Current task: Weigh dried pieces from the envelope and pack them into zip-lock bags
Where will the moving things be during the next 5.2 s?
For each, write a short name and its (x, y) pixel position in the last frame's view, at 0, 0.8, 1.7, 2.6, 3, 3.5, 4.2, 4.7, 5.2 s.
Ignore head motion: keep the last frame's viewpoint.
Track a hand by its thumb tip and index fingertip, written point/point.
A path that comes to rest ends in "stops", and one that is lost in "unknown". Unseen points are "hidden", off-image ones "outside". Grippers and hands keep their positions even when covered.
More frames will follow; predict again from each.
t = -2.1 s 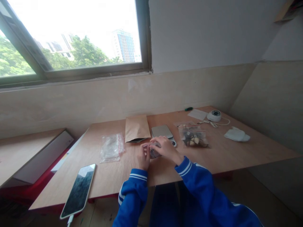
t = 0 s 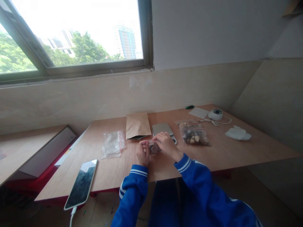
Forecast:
filled zip-lock bag: (154, 148) (155, 149) (157, 149) (158, 150) (158, 151) (158, 150) (166, 154) (196, 141) (192, 132)
left hand: (148, 144)/(147, 142) (150, 144)/(149, 142) (151, 143)/(150, 142) (155, 145)/(155, 144) (157, 146)/(156, 145) (154, 144)/(154, 144) (152, 142)/(157, 150) (155, 144)/(160, 151) (135, 143)/(132, 137)
right hand: (153, 140)/(154, 142) (155, 143)/(156, 144) (161, 140)/(160, 142) (164, 143)/(162, 147) (158, 146)/(158, 145) (162, 144)/(160, 145) (175, 142)/(173, 146) (204, 132)/(206, 127) (187, 138)/(191, 128)

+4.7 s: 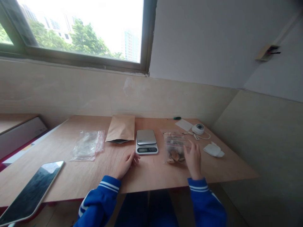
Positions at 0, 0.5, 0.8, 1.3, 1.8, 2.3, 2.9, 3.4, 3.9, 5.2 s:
filled zip-lock bag: (176, 153) (174, 143) stops
brown paper envelope: (121, 129) (121, 129) (121, 129) (125, 128) (127, 136) (126, 135) (127, 130) (125, 129) (124, 131) (122, 136)
handful of pale dried pieces: hidden hidden hidden hidden hidden hidden (131, 137) (149, 131) (144, 135) (144, 135)
left hand: (135, 151)/(139, 159) (115, 147)/(113, 140) (112, 143)/(115, 138) (118, 135)/(119, 133) (124, 152)/(127, 149) (122, 149)/(124, 147) (123, 135)/(123, 133) (118, 136)/(118, 133) (116, 139)/(116, 137) (112, 146)/(113, 143)
right hand: (185, 145)/(188, 140) (170, 148)/(174, 139) (163, 148)/(166, 138) (125, 152)/(120, 144) unknown

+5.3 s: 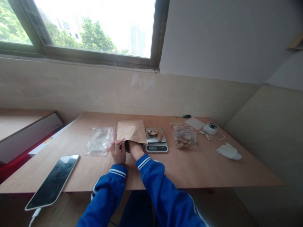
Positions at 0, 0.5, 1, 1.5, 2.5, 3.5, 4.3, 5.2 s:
left hand: (123, 143)/(124, 139) (121, 143)/(123, 139) (119, 141)/(121, 138) (119, 139)/(120, 136) stops
right hand: (127, 139)/(124, 138) (131, 150)/(127, 148) (134, 154)/(131, 153) (158, 144)/(152, 142) (159, 141)/(153, 135) (166, 138)/(167, 134) (163, 139)/(161, 135) (159, 139)/(157, 137)

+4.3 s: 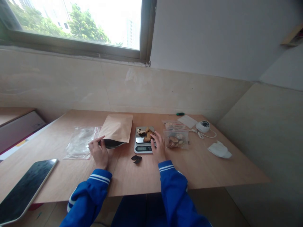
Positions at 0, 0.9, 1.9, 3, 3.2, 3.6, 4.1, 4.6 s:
clear zip-lock bag with red seal: hidden hidden hidden (92, 140) (92, 139) (91, 131) (111, 138) (117, 140)
left hand: (103, 140)/(104, 136) (103, 140)/(104, 136) (106, 144)/(109, 138) (99, 143)/(95, 144) (98, 145)/(98, 145) (97, 145)/(98, 140) (120, 151)/(118, 145) (112, 150)/(111, 148)
right hand: (153, 140)/(151, 135) (149, 139)/(146, 137) (159, 142)/(155, 147) (152, 143)/(152, 151) (152, 143)/(151, 150) (130, 147)/(128, 145) (124, 146)/(121, 147) (132, 141)/(135, 145)

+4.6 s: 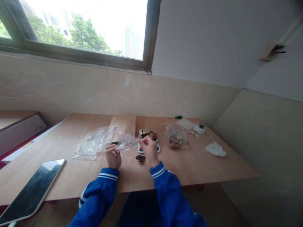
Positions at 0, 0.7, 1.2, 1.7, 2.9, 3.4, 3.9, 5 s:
clear zip-lock bag with red seal: (124, 139) (136, 138) (135, 139) (135, 139) (133, 136) (133, 138) (134, 138) (131, 137)
handful of brown dried pieces: (152, 136) (152, 136) (153, 134) (150, 127) (141, 132) (135, 134) (137, 140) (133, 145)
left hand: (119, 149)/(118, 148) (133, 139)/(133, 141) (132, 140)/(132, 142) (134, 141)/(135, 143) (132, 141)/(133, 141) (131, 141)/(133, 142) (129, 142)/(130, 141) (125, 140)/(127, 142)
right hand: (138, 140)/(140, 145) (149, 138)/(154, 134) (151, 136)/(154, 132) (148, 129)/(152, 125) (140, 134)/(140, 127) (139, 131)/(137, 123) (142, 136)/(141, 136) (150, 139)/(146, 137)

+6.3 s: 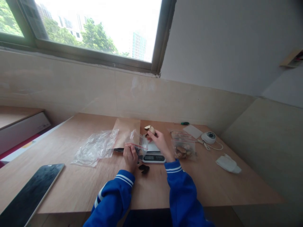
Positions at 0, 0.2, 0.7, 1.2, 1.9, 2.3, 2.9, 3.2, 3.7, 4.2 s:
clear zip-lock bag with red seal: (136, 144) (135, 145) (136, 145) (145, 143) (151, 155) (155, 159) stops
handful of pale dried pieces: (150, 131) (144, 139) (138, 144) (142, 143) (146, 156) (153, 160) stops
handful of brown dried pieces: (138, 152) (138, 152) (138, 154) (149, 149) (154, 160) (161, 163) stops
left hand: (132, 146)/(134, 150) (133, 148)/(135, 151) (130, 148)/(132, 149) (134, 147)/(135, 145) (139, 146)/(139, 148) (144, 148)/(143, 148) (146, 152)/(144, 152) stops
right hand: (147, 133)/(147, 136) (142, 141)/(144, 145) (142, 138)/(142, 138) (154, 141)/(150, 137) (163, 150)/(161, 152) (170, 152)/(166, 152) (173, 153)/(171, 154) (173, 153)/(171, 153) (170, 152)/(168, 153) (170, 152)/(168, 153)

